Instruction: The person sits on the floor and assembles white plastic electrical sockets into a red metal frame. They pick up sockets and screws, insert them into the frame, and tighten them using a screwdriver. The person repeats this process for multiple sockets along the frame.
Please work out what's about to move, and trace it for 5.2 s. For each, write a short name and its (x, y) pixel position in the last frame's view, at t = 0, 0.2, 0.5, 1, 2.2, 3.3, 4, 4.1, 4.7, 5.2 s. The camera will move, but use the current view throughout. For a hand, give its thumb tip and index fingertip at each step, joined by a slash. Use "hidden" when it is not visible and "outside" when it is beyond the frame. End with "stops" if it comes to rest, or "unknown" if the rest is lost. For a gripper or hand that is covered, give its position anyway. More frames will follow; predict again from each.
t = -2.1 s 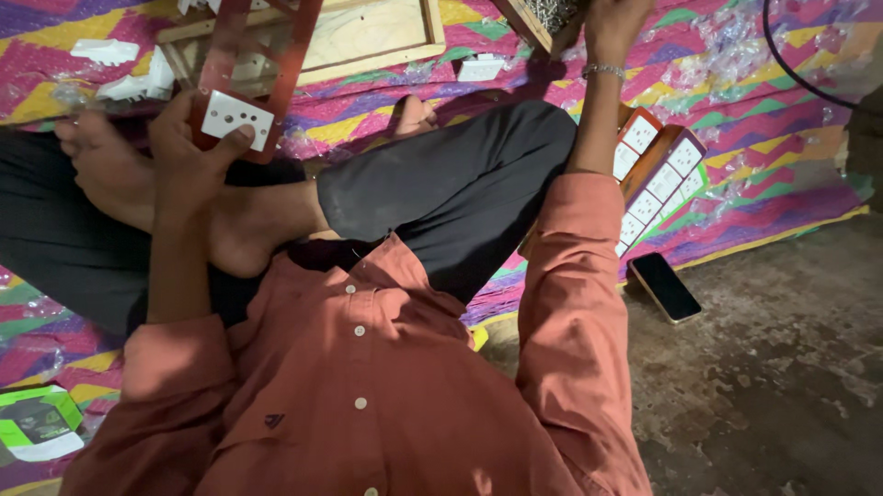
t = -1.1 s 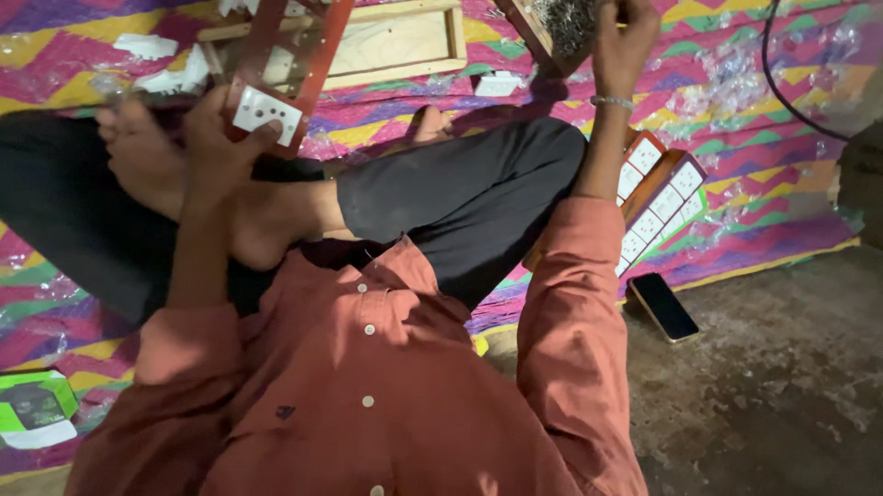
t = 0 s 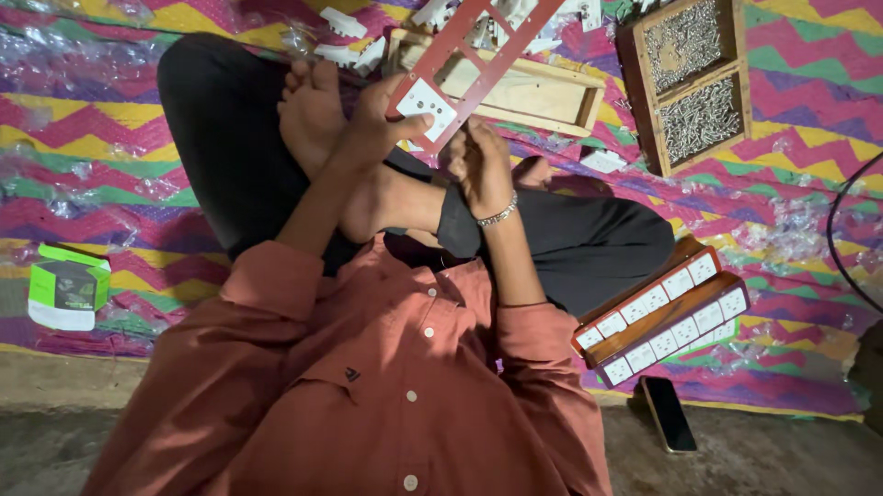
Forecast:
red slotted frame: (476, 50) (479, 49) (483, 38) (486, 38) (524, 85) (541, 136) (553, 142) (552, 143) (540, 146) (531, 147)
white plastic socket: (426, 109) (430, 109) (443, 105) (450, 113) hidden (453, 137) (460, 141) (462, 143) (469, 148) (466, 153)
left hand: (434, 118)/(434, 92) (436, 119)/(437, 88) (451, 125)/(428, 59) (435, 136)/(452, 101) (437, 139)/(443, 117) (453, 130)/(463, 121) (459, 130)/(469, 127) stops
right hand: (479, 122)/(464, 128) (466, 121)/(451, 131) (473, 117)/(456, 128) (486, 118)/(467, 126) (456, 134)/(464, 129) (467, 138)/(469, 134) (468, 147)/(473, 135) (468, 149)/(469, 135) (502, 146)/(500, 139) (470, 139)/(491, 108)

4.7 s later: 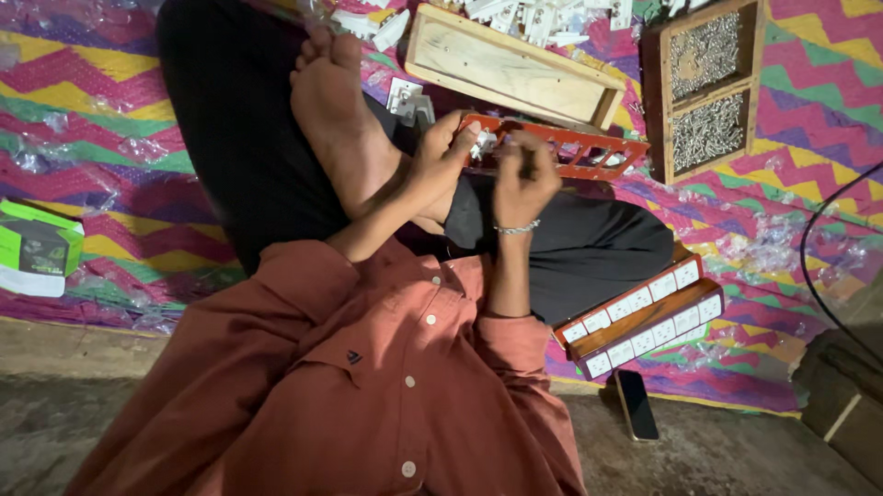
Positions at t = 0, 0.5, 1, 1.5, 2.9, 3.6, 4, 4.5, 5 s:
red slotted frame: (555, 149) (547, 150) (529, 150) (535, 148) (543, 125) (526, 74) (510, 86) (510, 97) (514, 100)
white plastic socket: (481, 143) (478, 147) (477, 138) (477, 135) (488, 129) (496, 186) (484, 192) stops
left hand: (478, 124)/(486, 125) (479, 123)/(488, 122) (473, 112)/(478, 107) (474, 111)/(466, 123) (485, 128)/(491, 112) (481, 187)/(517, 170) (477, 184)/(496, 175) (477, 191)/(489, 181) (472, 195)/(487, 187)
right hand: (516, 145)/(515, 137) (487, 137)/(512, 106) (484, 122)/(493, 117) (489, 102)/(508, 115) (589, 41)/(583, 31) (575, 204)/(576, 190) (529, 199)/(536, 193) (522, 196)/(526, 193) (511, 196)/(515, 192)

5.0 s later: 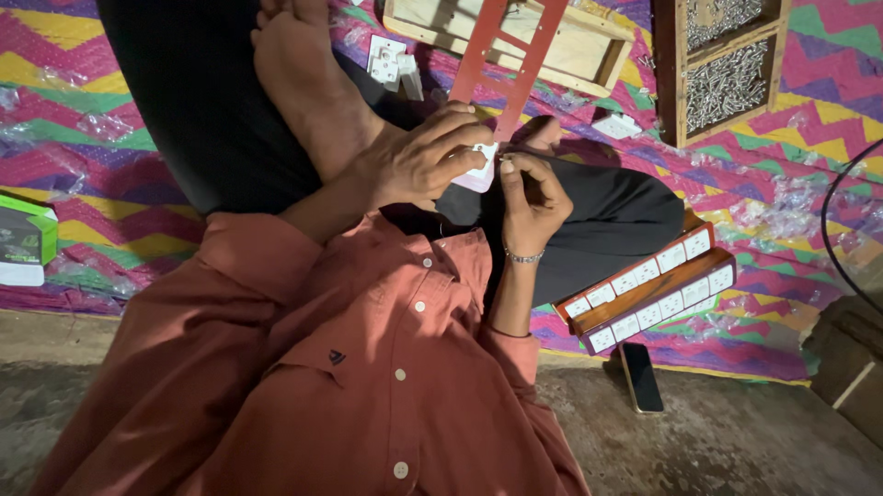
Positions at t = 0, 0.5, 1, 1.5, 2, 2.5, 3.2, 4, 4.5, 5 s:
red slotted frame: (508, 52) (504, 57) (504, 57) (510, 62) (513, 63) (513, 63) (514, 64) (421, 0) (510, 47) (502, 65)
white plastic socket: (480, 160) (479, 159) (477, 158) (479, 162) (478, 165) (473, 171) (474, 170) (350, 34) (388, 54) (408, 58)
left hand: (464, 164)/(480, 154) (469, 157)/(490, 147) (471, 156)/(481, 149) (465, 161)/(483, 154) (465, 162)/(480, 156) (452, 173)/(483, 158) (456, 169)/(477, 156) (344, 54)/(347, 16) (347, 30)/(392, 12) (372, 29)/(407, 27)
right hand: (506, 164)/(511, 159) (509, 151)/(511, 148) (505, 149)/(508, 146) (507, 147)/(510, 145) (510, 155)/(513, 151) (495, 166)/(497, 160) (487, 170)/(484, 160) (541, 165)/(542, 152) (715, 97)/(726, 89) (727, 1)/outside

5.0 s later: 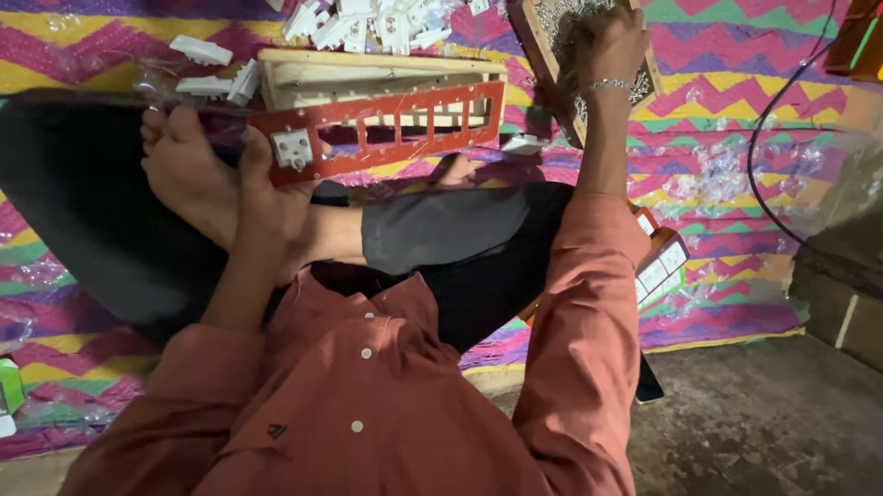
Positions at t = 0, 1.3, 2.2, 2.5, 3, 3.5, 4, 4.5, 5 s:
red slotted frame: (384, 130) (387, 150) (372, 151) (369, 152) (368, 155) (370, 153) (362, 156) (364, 152) (374, 155)
white plastic socket: (292, 147) (321, 151) (326, 155) (325, 157) (328, 156) (332, 156) (324, 157) stops
left hand: (246, 135)/(286, 120) (289, 133)/(314, 123) (313, 130)/(320, 143) (311, 130)/(322, 142) (315, 128)/(321, 149) (319, 128)/(322, 152) (309, 126)/(320, 146) stops
right hand: (575, 20)/(579, 11) (363, 139)/(365, 134) (318, 140)/(321, 135) (318, 142)/(323, 138) (314, 136)/(325, 137) (313, 137)/(315, 137) (321, 143)/(320, 139) (320, 145)/(319, 139) (343, 153)/(321, 142)

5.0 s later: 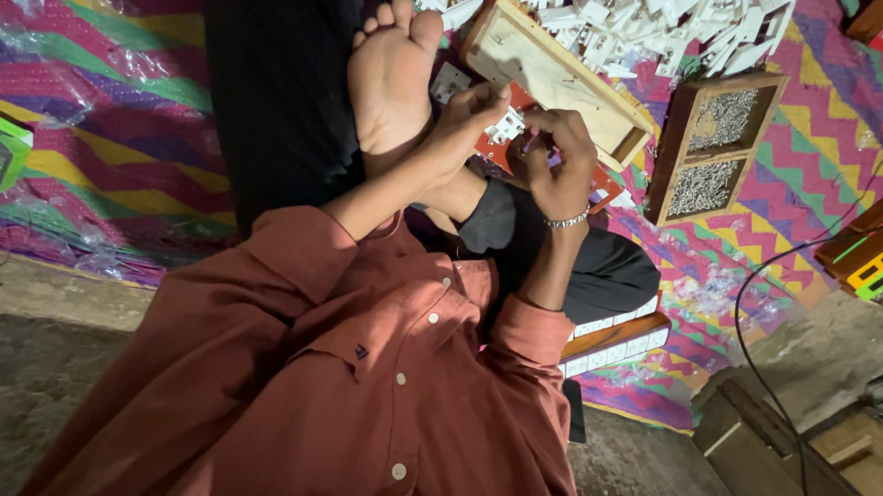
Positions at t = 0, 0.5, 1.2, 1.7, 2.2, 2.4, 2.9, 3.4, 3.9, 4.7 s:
red slotted frame: (546, 152) (549, 153) (549, 154) (549, 153) (551, 151) (551, 151) (550, 151) (545, 151) (543, 151) (305, 52)
white plastic socket: (504, 125) (504, 126) (505, 127) (507, 127) (506, 126) (505, 128) (504, 127) (502, 127) (501, 129) (294, 76)
left hand: (508, 95)/(503, 115) (508, 98)/(506, 114) (508, 96)/(502, 117) (509, 96)/(495, 121) (509, 97)/(502, 116) (507, 100)/(507, 113) (507, 96)/(500, 119) (506, 97)/(496, 120) (506, 98)/(494, 122) (264, 178)/outside
right hand: (541, 139)/(534, 121) (539, 146)/(533, 126) (537, 147)/(536, 128) (536, 146)/(537, 125) (536, 144)/(537, 116) (533, 145)/(530, 114) (527, 147)/(530, 109) (520, 148)/(526, 115) (520, 148)/(528, 119) (553, 96)/(554, 71)

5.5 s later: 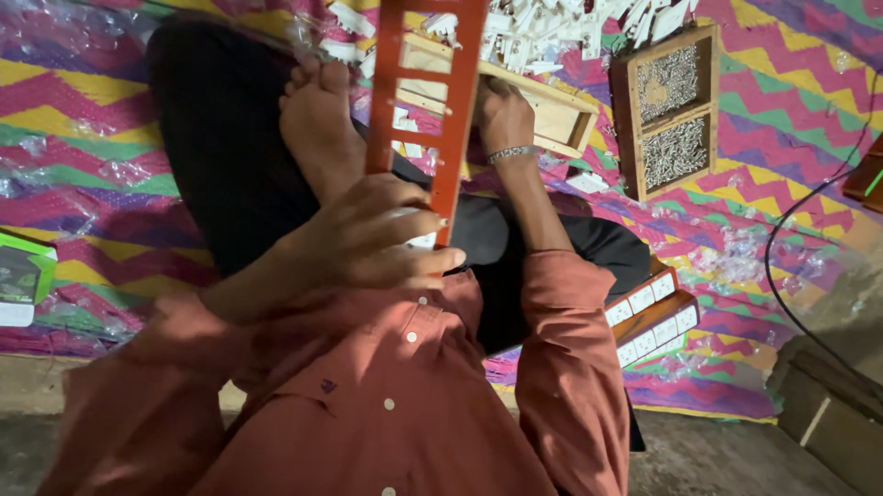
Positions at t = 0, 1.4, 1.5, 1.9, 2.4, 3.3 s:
red slotted frame: (425, 96) (510, 95) (505, 91) (505, 65) (490, 70) (507, 77)
white plastic socket: (417, 231) (437, 197) (436, 197) (441, 159) stops
left hand: (437, 267)/(453, 253) (465, 186)/(462, 95) (466, 182)/(464, 95) (466, 160)/(453, 80) (468, 150)/(445, 70) (465, 158)/(454, 81)
right hand: (483, 101)/(475, 81) (520, 108)/(526, 106) (518, 108)/(529, 107) (665, 143)/(669, 141) (528, 126)/(544, 119) (684, 151)/(675, 162)

